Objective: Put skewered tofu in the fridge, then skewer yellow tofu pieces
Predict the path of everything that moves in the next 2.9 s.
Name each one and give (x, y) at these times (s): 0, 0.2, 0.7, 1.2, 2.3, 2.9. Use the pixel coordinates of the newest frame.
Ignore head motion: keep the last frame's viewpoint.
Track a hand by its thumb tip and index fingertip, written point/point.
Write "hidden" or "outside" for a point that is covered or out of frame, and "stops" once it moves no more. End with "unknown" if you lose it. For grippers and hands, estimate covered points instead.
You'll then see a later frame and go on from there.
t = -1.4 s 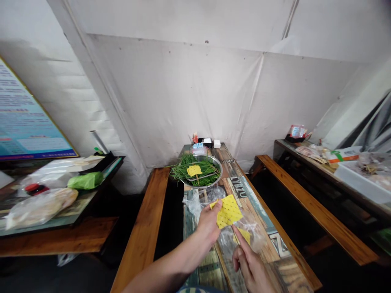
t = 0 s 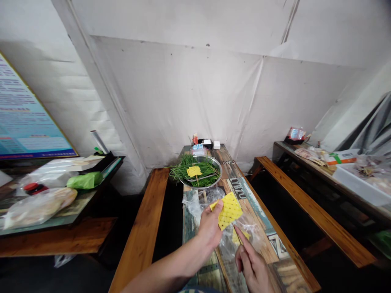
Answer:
yellow perforated tofu slice: (227, 210) (227, 210) (229, 211) (227, 210) (206, 197) (193, 169)
bamboo skewer: (234, 227) (234, 226) (234, 229) (233, 227) (211, 215) (194, 177)
left hand: (224, 201)/(224, 201) (225, 202)/(224, 202) (225, 203)/(225, 203) (225, 201)/(223, 200) (207, 197)/(205, 194) (173, 209)/(173, 207)
right hand: (241, 248)/(235, 227) (241, 247)/(235, 227) (239, 244)/(231, 237) (238, 244)/(230, 236) (217, 235)/(212, 236) (193, 177)/(191, 184)

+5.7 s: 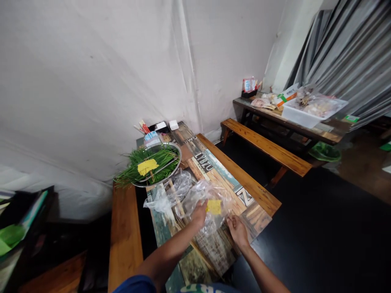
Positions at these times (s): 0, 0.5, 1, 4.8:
yellow perforated tofu slice: hidden hidden (181, 204) (141, 220)
clear plastic bag: (211, 203) (211, 203) (211, 205) (160, 232)
right hand: (230, 219)/(229, 220) (222, 212)/(223, 214) (224, 212)/(226, 208) outside/(184, 258)

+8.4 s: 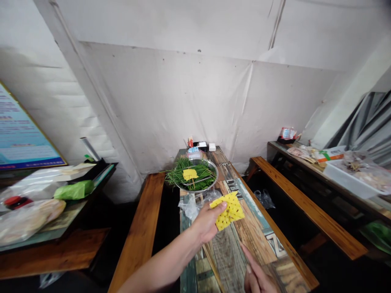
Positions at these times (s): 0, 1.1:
yellow perforated tofu slice: (227, 211) (211, 222)
left hand: (229, 206)/(231, 203) (209, 210)/(211, 212)

